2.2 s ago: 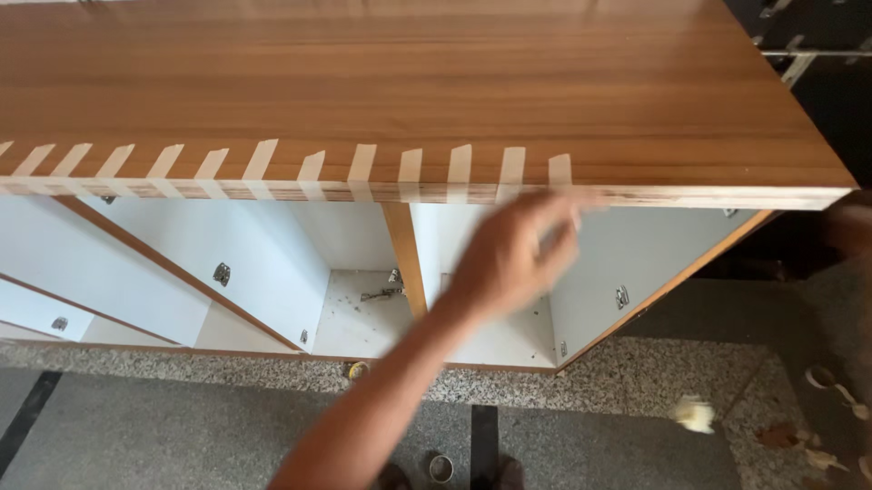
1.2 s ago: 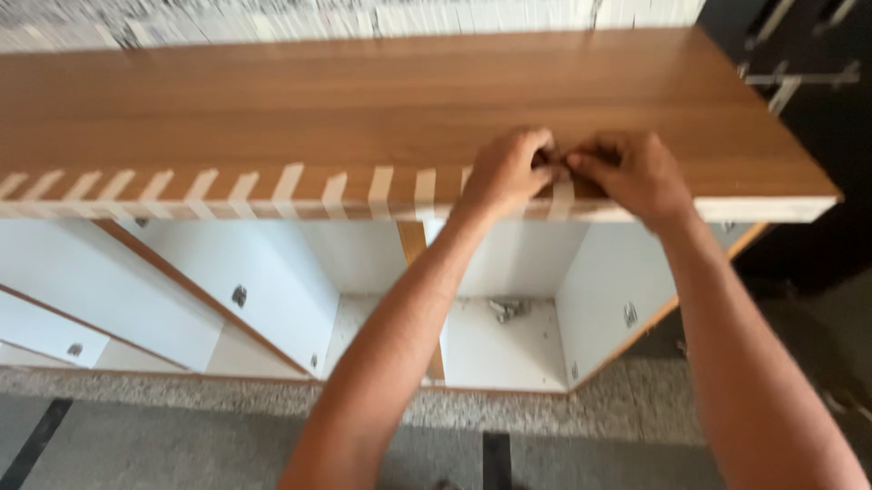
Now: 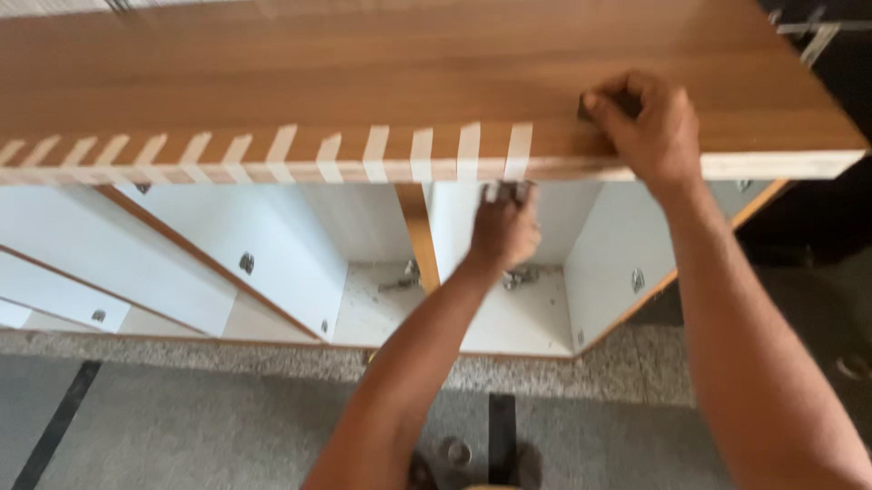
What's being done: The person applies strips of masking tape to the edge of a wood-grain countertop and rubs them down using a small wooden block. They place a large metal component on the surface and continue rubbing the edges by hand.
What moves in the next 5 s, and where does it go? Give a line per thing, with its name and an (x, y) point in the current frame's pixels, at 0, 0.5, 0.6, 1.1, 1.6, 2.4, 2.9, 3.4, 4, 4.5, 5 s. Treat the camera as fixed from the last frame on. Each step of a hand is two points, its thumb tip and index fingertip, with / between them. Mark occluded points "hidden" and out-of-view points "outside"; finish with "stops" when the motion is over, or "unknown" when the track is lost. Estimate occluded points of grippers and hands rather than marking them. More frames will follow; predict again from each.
small dark block: (594, 106) (598, 112) (600, 112) (603, 102) (578, 119) (595, 115) (576, 123) (574, 123) (570, 100) (554, 102) (558, 85)
bunch of masking tape pieces: hidden hidden hidden (510, 91) (516, 110) hidden hidden (511, 108) hidden hidden (499, 115)
masking tape strip: (518, 150) (518, 150) (518, 150) (518, 150) (518, 150) (524, 170) (542, 206) hidden hidden hidden hidden
masking tape strip: (469, 150) (469, 150) (469, 150) (469, 150) (469, 150) (469, 150) (469, 150) (469, 150) (536, 189) hidden hidden
masking tape strip: (421, 152) (421, 152) (421, 152) (421, 152) (421, 152) (421, 152) (421, 152) (421, 152) (421, 152) (421, 152) (514, 151)
left hand: (525, 221)/(526, 184) (559, 102)/(549, 99) (539, 58)/(522, 60) (528, 109)/(522, 82) (541, 134)/(540, 111) (540, 132)/(541, 121) (534, 238)/(524, 233) (529, 120)/(522, 99) (522, 208)/(531, 206) (550, 242)/(525, 230) (508, 123)/(508, 114)
right hand: (588, 98)/(597, 96) (587, 102)/(596, 98) (586, 101)/(596, 99) (585, 101)/(591, 95) (561, 115)/(570, 110) (590, 103)/(616, 86) (567, 113)/(574, 111) (564, 114)/(573, 114) (556, 100)/(564, 92) (545, 106)/(552, 93) (548, 86)/(549, 78)

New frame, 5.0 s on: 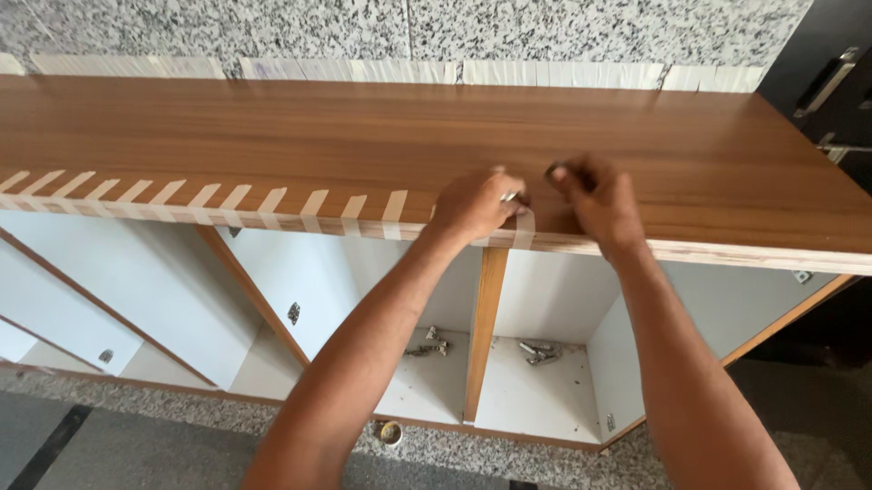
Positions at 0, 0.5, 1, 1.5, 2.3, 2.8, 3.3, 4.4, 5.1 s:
small dark block: (563, 174) (563, 169) (537, 189) (556, 191) (566, 178) (530, 180) (538, 178) (513, 180) (513, 172)
masking tape strip: (476, 215) (476, 215) (476, 215) (476, 215) (531, 211) (516, 257) hidden hidden hidden
masking tape strip: (392, 212) (392, 212) (392, 212) (392, 212) (392, 212) (392, 212) (392, 212) (392, 212) (459, 250)
left hand: (518, 203)/(519, 195) (499, 267)/(509, 261) (522, 247)/(507, 244) (519, 197)/(519, 188) (524, 197)/(520, 191) (507, 287)/(509, 271) (493, 199)/(495, 186) (488, 244)/(479, 236) (474, 295)/(477, 284)
right hand: (554, 175)/(555, 168) (553, 174)/(549, 154) (540, 182)/(548, 173) (546, 190)/(553, 184) (558, 168)/(562, 157) (523, 173)/(527, 167) (533, 167)/(531, 167) (505, 173)/(513, 168) (509, 162)/(514, 160)

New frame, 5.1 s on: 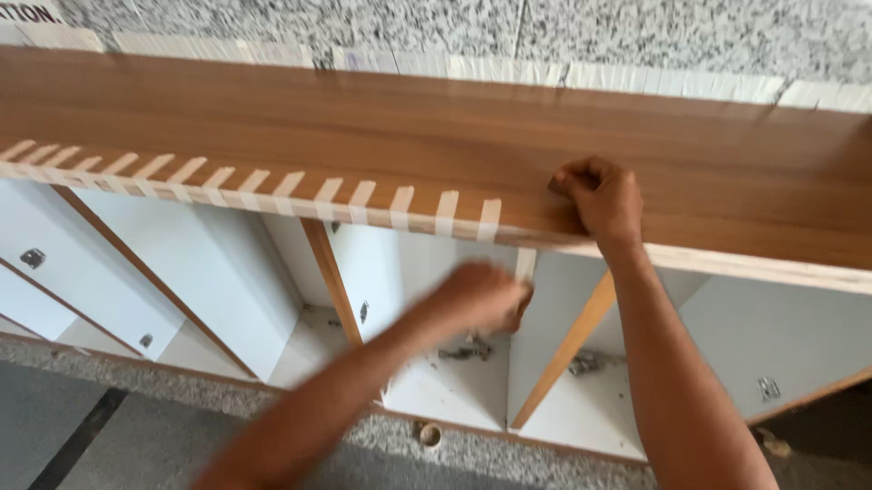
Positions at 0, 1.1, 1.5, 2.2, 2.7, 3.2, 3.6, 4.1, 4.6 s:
small dark block: (563, 184) (566, 181) (535, 189) (536, 177) (522, 191) (502, 189) (508, 169) (500, 171) (487, 175)
bunch of masking tape pieces: hidden (476, 255) (511, 261) (489, 208) (494, 252) (475, 274) (458, 293) (434, 320) (435, 288)
masking tape strip: (446, 212) (446, 212) (446, 212) (488, 224) hidden hidden hidden hidden hidden
left hand: (513, 306)/(517, 295) (524, 239)/(524, 227) (510, 287)/(509, 275) (496, 213)/(493, 201) (500, 268)/(490, 264) (474, 211)/(470, 183) (469, 173)/(469, 178) (466, 282)/(466, 250) (471, 247)/(467, 228)
right hand: (560, 174)/(564, 171) (564, 172)/(566, 172) (531, 183)/(542, 178) (541, 159)/(542, 164) (519, 177)/(527, 172) (493, 182)/(501, 179) (509, 156)/(512, 158) (496, 163)/(504, 160) (478, 166)/(487, 164)

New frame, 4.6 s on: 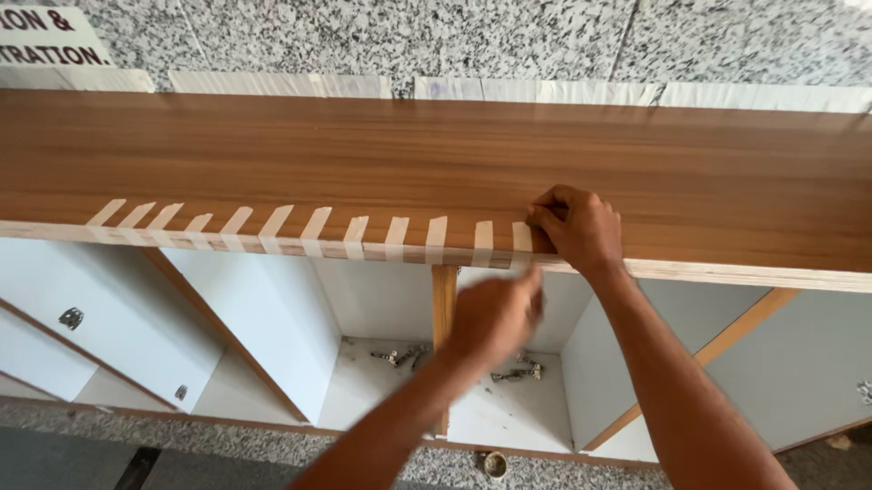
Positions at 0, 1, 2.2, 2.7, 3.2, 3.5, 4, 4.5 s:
small dark block: (540, 215) (517, 216) (538, 205) (513, 204) (481, 205) (487, 206) (492, 194) (489, 197)
bunch of masking tape pieces: (489, 333) (478, 273) (495, 255) (475, 371) (441, 303) (421, 261) (423, 324) (470, 276)
masking tape strip: (482, 242) (482, 242) (505, 245) hidden hidden hidden hidden hidden
masking tape strip: (436, 240) (436, 240) (436, 240) (436, 240) (436, 240) (461, 246) hidden hidden
left hand: (534, 292)/(526, 271) (509, 282)/(504, 276) (507, 224)/(512, 208) (498, 319)/(491, 283) (487, 290)/(484, 278) (455, 217)/(463, 204) (466, 261)/(460, 251) (473, 308)/(474, 295)
right hand: (531, 208)/(537, 204) (516, 207)/(524, 203) (538, 198)/(545, 196) (510, 194)/(520, 192) (474, 199)/(484, 199) (485, 190)/(491, 190) (492, 184)/(499, 186) (488, 183)/(498, 184)

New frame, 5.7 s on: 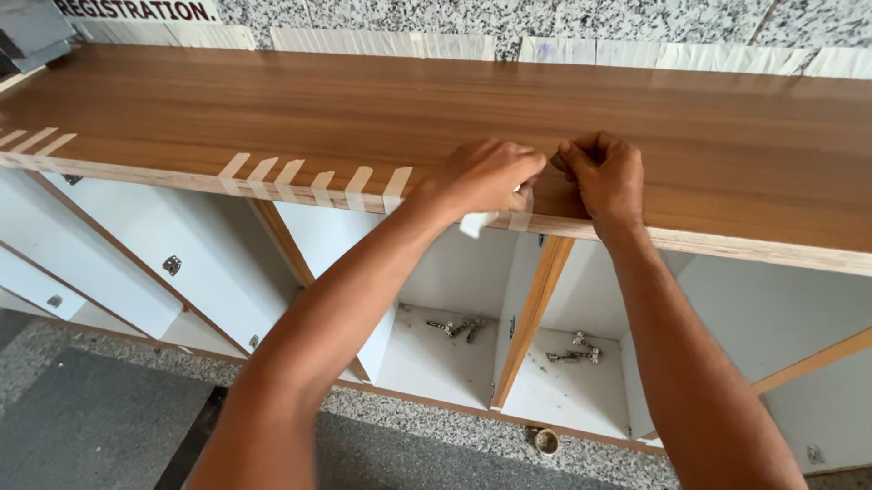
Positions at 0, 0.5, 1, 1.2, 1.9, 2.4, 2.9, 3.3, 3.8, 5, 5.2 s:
small dark block: (561, 162) (518, 176) (502, 175) (515, 161) (495, 174) (481, 162) (485, 148) (469, 161) (446, 156) (434, 165) (416, 160)
bunch of masking tape pieces: (477, 222) (474, 325) (435, 266) (436, 221) (436, 324) (409, 318) (407, 221) hidden hidden hidden hidden
masking tape strip: (402, 189) (402, 189) (402, 189) (402, 189) (402, 189) (402, 189) (425, 184) (430, 216) hidden hidden hidden
left hand: (519, 194)/(522, 185) (511, 281)/(509, 237) (457, 207)/(446, 193) (472, 178)/(477, 167) (473, 272)/(475, 240) (451, 260)/(435, 245) (454, 170)/(453, 161) (447, 269)/(447, 243) (452, 256)/(433, 246) (426, 250)/(422, 245) (413, 271)/(393, 276)
right hand: (562, 144)/(564, 152) (509, 164)/(521, 165) (498, 166)/(509, 164) (513, 150)/(515, 154) (492, 161)/(505, 163) (478, 150)/(485, 151) (487, 129)/(491, 139) (469, 144)/(478, 145) (440, 147)/(453, 148) (430, 147)/(442, 145) (408, 150)/(418, 154)

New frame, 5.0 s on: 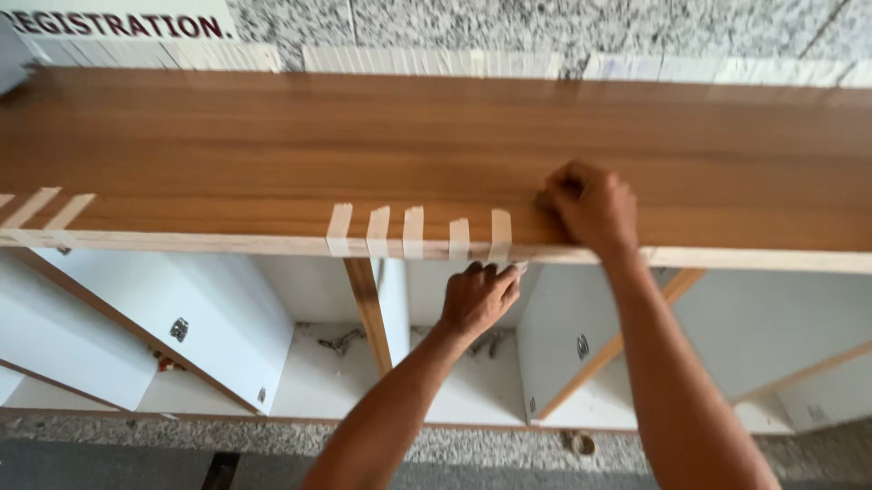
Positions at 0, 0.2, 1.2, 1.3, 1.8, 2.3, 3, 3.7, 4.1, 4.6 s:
small dark block: (548, 197) (535, 195) (543, 179) (537, 185) (482, 200) (493, 187) (446, 194) (456, 181) stops
bunch of masking tape pieces: hidden hidden (460, 269) (450, 335) (445, 368) (420, 285) (434, 345) (401, 267) (395, 271) (428, 310)
masking tape strip: (413, 231) (413, 231) (413, 231) (413, 231) (413, 231) (413, 231) (413, 231) (429, 235) (433, 231) hidden
left hand: (512, 281)/(505, 275) (501, 304)/(473, 311) (505, 217)/(505, 208) (502, 268)/(499, 254) (473, 312)/(460, 285) (457, 209)/(456, 215) (463, 286)/(441, 297) (418, 209)/(424, 196) (415, 210)/(426, 195) (431, 300)/(428, 284)
right hand: (545, 178)/(553, 175) (527, 185)/(534, 187) (543, 161)/(544, 169) (538, 165)/(541, 173) (473, 191)/(486, 193) (492, 167)/(493, 174) (439, 180)/(452, 182) (455, 162)/(459, 171) stops

